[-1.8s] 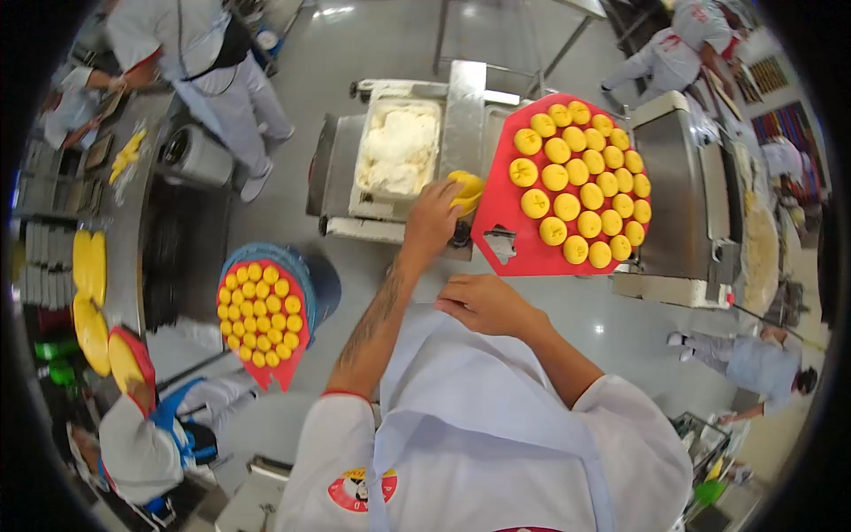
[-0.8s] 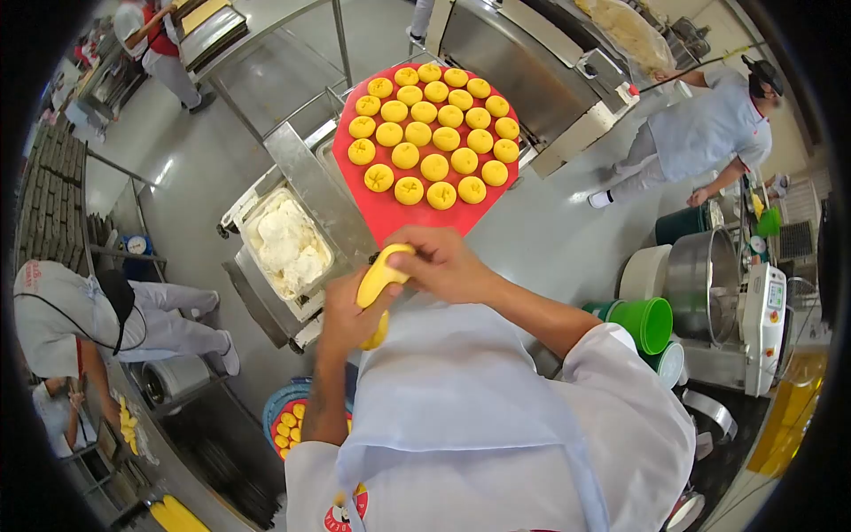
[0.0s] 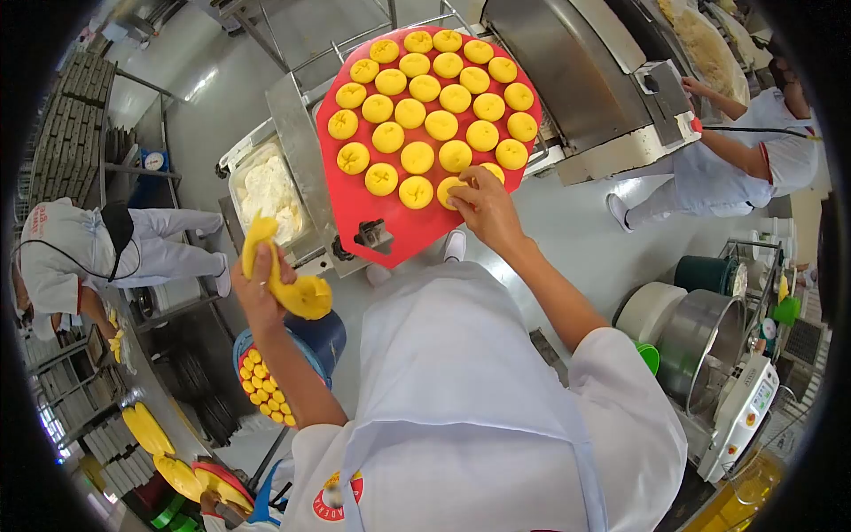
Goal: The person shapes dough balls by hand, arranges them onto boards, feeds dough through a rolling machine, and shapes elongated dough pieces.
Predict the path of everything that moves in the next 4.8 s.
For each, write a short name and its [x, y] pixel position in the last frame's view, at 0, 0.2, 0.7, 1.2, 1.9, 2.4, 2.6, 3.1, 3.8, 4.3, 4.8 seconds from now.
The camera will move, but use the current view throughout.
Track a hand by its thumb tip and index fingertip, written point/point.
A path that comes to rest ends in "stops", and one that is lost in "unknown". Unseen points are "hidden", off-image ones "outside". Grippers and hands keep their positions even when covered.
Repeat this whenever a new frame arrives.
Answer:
yellow dough lump: [286, 282] [294, 278] [334, 270] [224, 277] [251, 286] [314, 277] [354, 315] [211, 289] [226, 275] [262, 266] [287, 234]
left hand: [260, 244]/[274, 248] [279, 240]/[293, 248] [355, 287]/[352, 273] [214, 242]/[227, 247] [235, 245]/[253, 256] [339, 270]/[333, 202] [363, 336]/[351, 323] [198, 265]/[205, 264] [229, 246]/[235, 244] [281, 239]/[268, 189] [316, 238]/[284, 164]
right hand: [456, 202]/[455, 190] [452, 203]/[454, 196] [363, 286]/[364, 218] [536, 228]/[521, 223] [411, 202]/[406, 198] [343, 287]/[337, 251] [385, 325]/[391, 309] [441, 190]/[434, 178] [372, 186]/[361, 177] [282, 247]/[274, 233] [289, 245]/[297, 222]

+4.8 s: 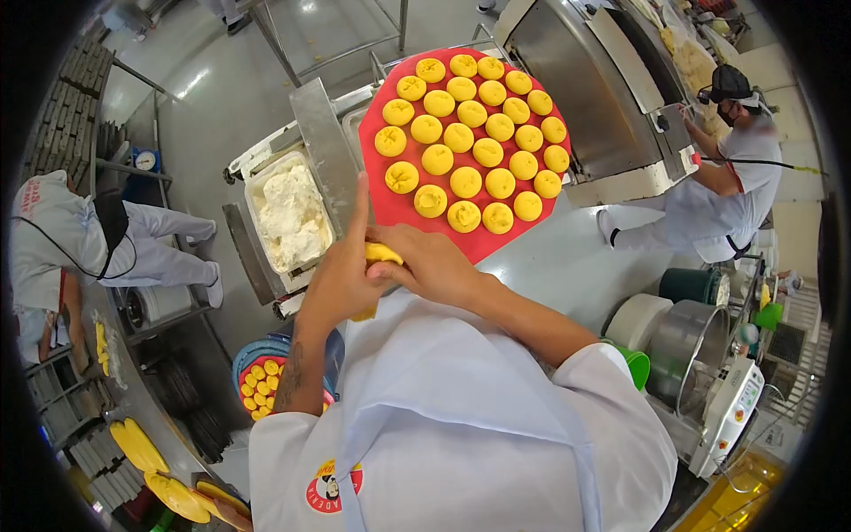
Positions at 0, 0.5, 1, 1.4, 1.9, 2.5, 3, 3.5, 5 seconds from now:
yellow dough lump: [378, 258] [314, 280] [281, 282] [290, 292] [298, 288] [345, 274] [346, 257] [377, 312] [308, 237]
left hand: [402, 262]/[374, 182] [310, 263]/[315, 256] [276, 249]/[285, 236] [291, 264]/[303, 267] [299, 256]/[312, 265] [337, 243]/[333, 198] [368, 260]/[331, 180] [349, 342]/[368, 300] [323, 231]/[318, 206]
right hand: [372, 268]/[378, 244] [580, 221]/[570, 208] [420, 180]/[408, 153] [405, 182]/[391, 171] [402, 178]/[394, 176] [401, 176]/[392, 167] [367, 277]/[345, 246] [408, 312]/[432, 314] [324, 242]/[296, 189]

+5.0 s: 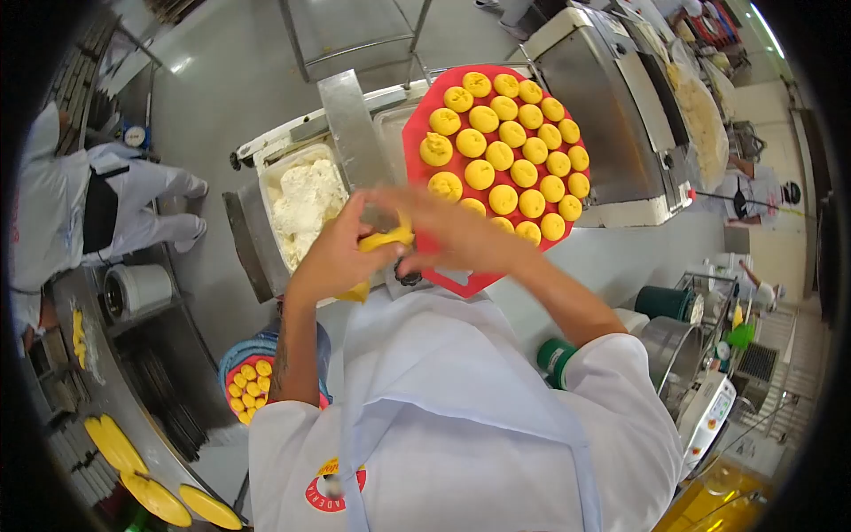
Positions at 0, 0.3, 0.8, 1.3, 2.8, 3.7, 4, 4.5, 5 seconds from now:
yellow dough lump: [379, 245] [427, 267] [250, 257] [446, 192] [442, 210] [394, 264] [420, 176] [492, 223] [568, 249]
left hand: [399, 240]/[390, 213] [437, 282]/[431, 270] [173, 213]/[204, 225] [459, 210]/[434, 171] [421, 163]/[411, 154] [361, 199]/[366, 189] [432, 170]/[381, 117] [503, 240]/[483, 125] [567, 258]/[553, 250]
right hand: [404, 253]/[385, 194] [452, 284]/[444, 268] [559, 136]/[543, 114] [448, 191]/[446, 185] [449, 212]/[441, 178] [497, 81]/[490, 69] [437, 220]/[435, 190] [495, 228]/[500, 199] [588, 259]/[596, 251]

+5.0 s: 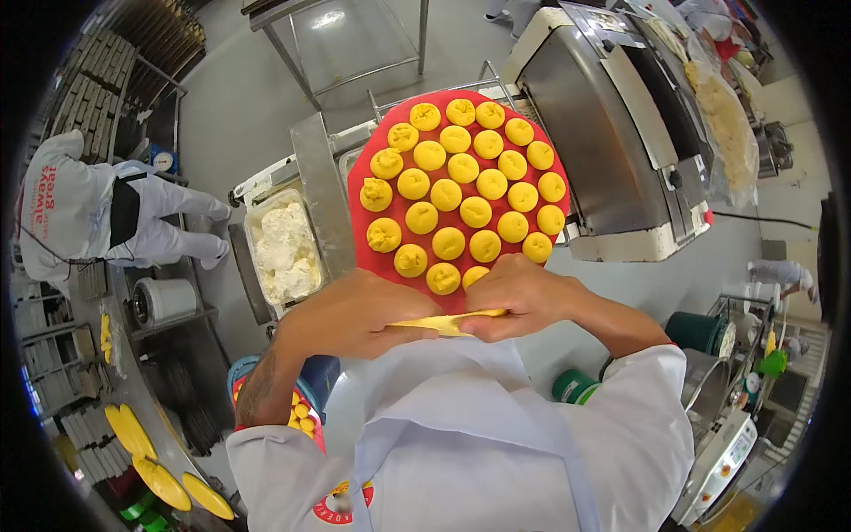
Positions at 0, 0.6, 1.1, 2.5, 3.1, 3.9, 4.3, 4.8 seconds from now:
yellow dough lump: [439, 323] [309, 289] [314, 307] [250, 255] [333, 297] [413, 265] [453, 291] [370, 203]
left hand: [428, 334]/[419, 323] [276, 264]/[297, 260] [301, 279]/[316, 288] [234, 222]/[242, 232] [323, 274]/[329, 280] [450, 231]/[405, 149] [474, 298]/[489, 206] [414, 244]/[425, 222]
right hand: [466, 336]/[488, 323] [440, 109]/[431, 105] [427, 115]/[426, 111] [544, 135]/[543, 127] [461, 110]/[463, 102] [449, 217]/[433, 196] [480, 297]/[474, 289] [634, 334]/[623, 326]

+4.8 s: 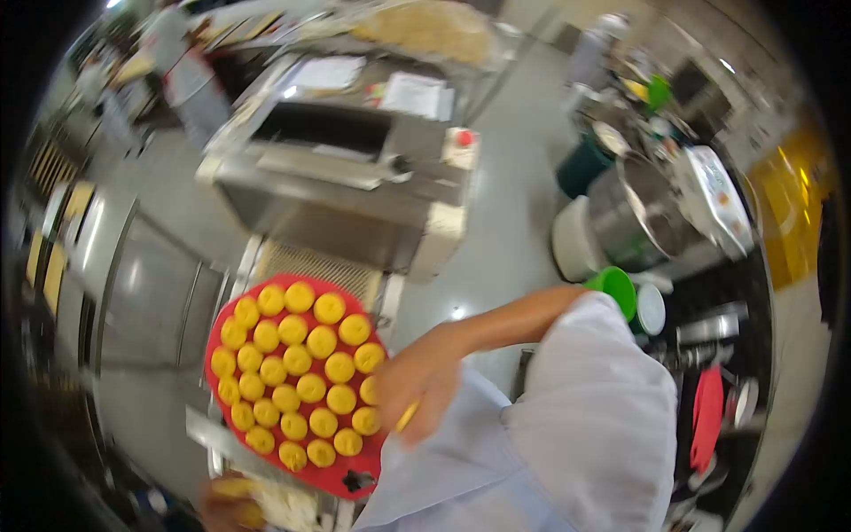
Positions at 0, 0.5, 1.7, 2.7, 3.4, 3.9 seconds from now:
yellow dough lump: [239, 500] [279, 502] [317, 498] [258, 492] [279, 462] [344, 460]
left hand: [277, 494]/[271, 471] [256, 495]/[259, 485] [309, 466]/[241, 436] [257, 490]/[224, 469] [292, 461]/[246, 448] [371, 462]/[304, 416]
right hand: [413, 450]/[418, 428] [230, 294]/[239, 290] [328, 471]/[294, 474] [265, 293]/[253, 283] [252, 311]/[247, 301] [347, 455]/[340, 449]

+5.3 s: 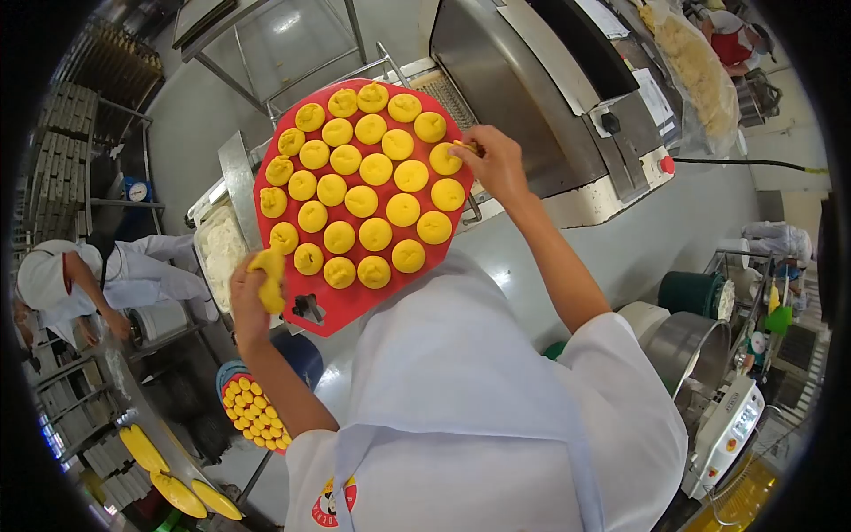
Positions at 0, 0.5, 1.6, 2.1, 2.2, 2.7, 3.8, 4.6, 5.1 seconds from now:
yellow dough lump: [270, 279] [291, 285] [149, 331] [263, 309] [267, 311] [287, 295] [215, 341] [269, 337] [251, 310]
left hand: [261, 270]/[269, 252] [286, 283]/[295, 271] [137, 326]/[143, 315] [255, 306]/[264, 299] [261, 306]/[271, 303] [280, 289]/[290, 288] [199, 331]/[210, 316] [266, 316]/[279, 325] [258, 302]/[241, 291]
right hand: [459, 153]/[461, 134] [444, 157]/[444, 151] [400, 160]/[382, 124] [339, 158]/[331, 150] [335, 163]/[330, 158] [327, 162]/[324, 151] [404, 163]/[390, 155] [333, 197]/[315, 187] [401, 145]/[398, 123]

